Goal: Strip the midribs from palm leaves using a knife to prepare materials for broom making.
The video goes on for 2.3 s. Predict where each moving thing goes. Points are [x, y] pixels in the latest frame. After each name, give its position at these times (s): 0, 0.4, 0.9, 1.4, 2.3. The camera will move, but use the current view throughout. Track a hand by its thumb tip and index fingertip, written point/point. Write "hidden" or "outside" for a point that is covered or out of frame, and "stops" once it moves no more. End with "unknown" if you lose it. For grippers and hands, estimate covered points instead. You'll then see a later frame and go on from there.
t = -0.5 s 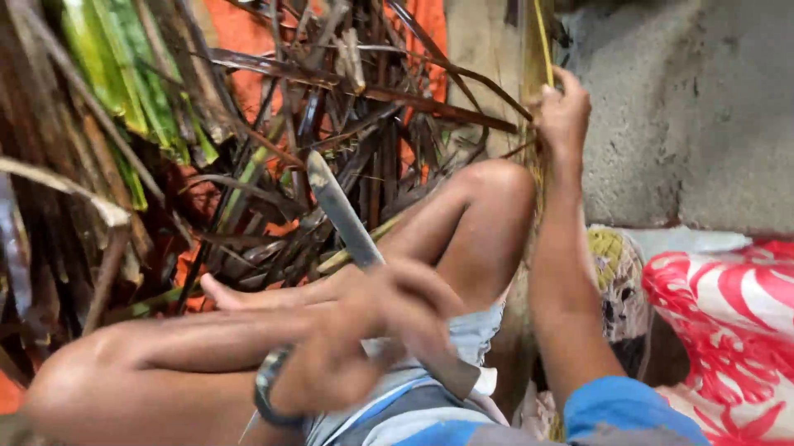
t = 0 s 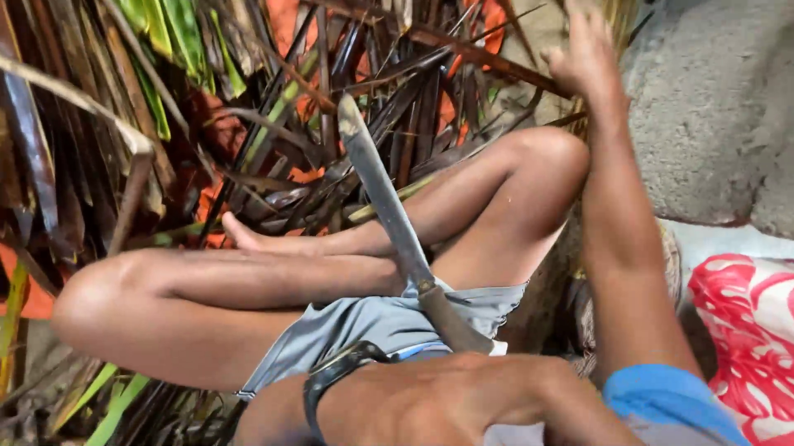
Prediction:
bunch of brown palm leaf strips: [378, 93] [371, 80] [366, 56] [341, 49] [242, 21]
machete: [407, 245] [407, 245] [407, 245] [407, 245] [364, 249]
right hand: [545, 55]/[567, 5] [505, 47]/[511, 58] [438, 71]/[436, 29] [367, 104]/[351, 91] [346, 236]/[346, 175]

